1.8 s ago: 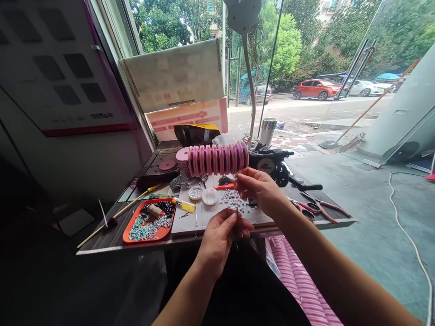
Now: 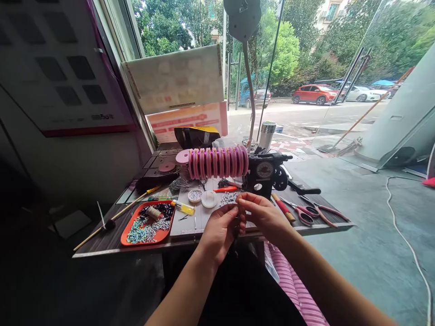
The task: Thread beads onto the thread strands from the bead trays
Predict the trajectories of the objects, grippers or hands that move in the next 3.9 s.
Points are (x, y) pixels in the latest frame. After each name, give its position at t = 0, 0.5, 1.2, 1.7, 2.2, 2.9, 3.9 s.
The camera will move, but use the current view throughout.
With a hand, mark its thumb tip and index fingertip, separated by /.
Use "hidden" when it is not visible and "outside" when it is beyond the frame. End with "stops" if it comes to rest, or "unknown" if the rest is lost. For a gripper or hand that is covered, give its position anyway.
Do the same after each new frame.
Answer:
thin thread strand with dark beads: (237, 228) (244, 200) (239, 196) (243, 230) (243, 237) (242, 243) (245, 211)
left hand: (243, 206)/(244, 208) (249, 209)/(244, 201) (250, 199)/(252, 212) (247, 246)/(252, 263) (245, 255)/(251, 273) (246, 277)/(250, 266) (250, 175)/(254, 181)
right hand: (240, 197)/(240, 202) (243, 180)/(245, 187) (242, 185)/(241, 192) (245, 188)/(247, 192) (244, 188)/(247, 192) (244, 186)/(249, 191) (243, 176)/(246, 181)

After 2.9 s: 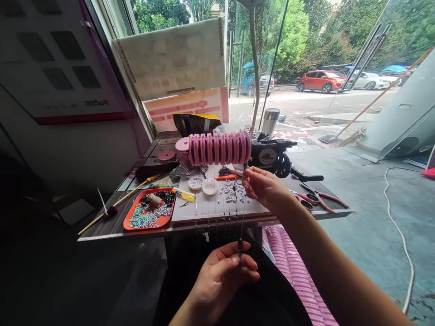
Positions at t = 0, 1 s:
thin thread strand with dark beads: (242, 226) (245, 195)
left hand: (245, 257)/(249, 247) (251, 160)/(255, 166)
right hand: (245, 171)/(249, 177) (244, 161)/(247, 166)

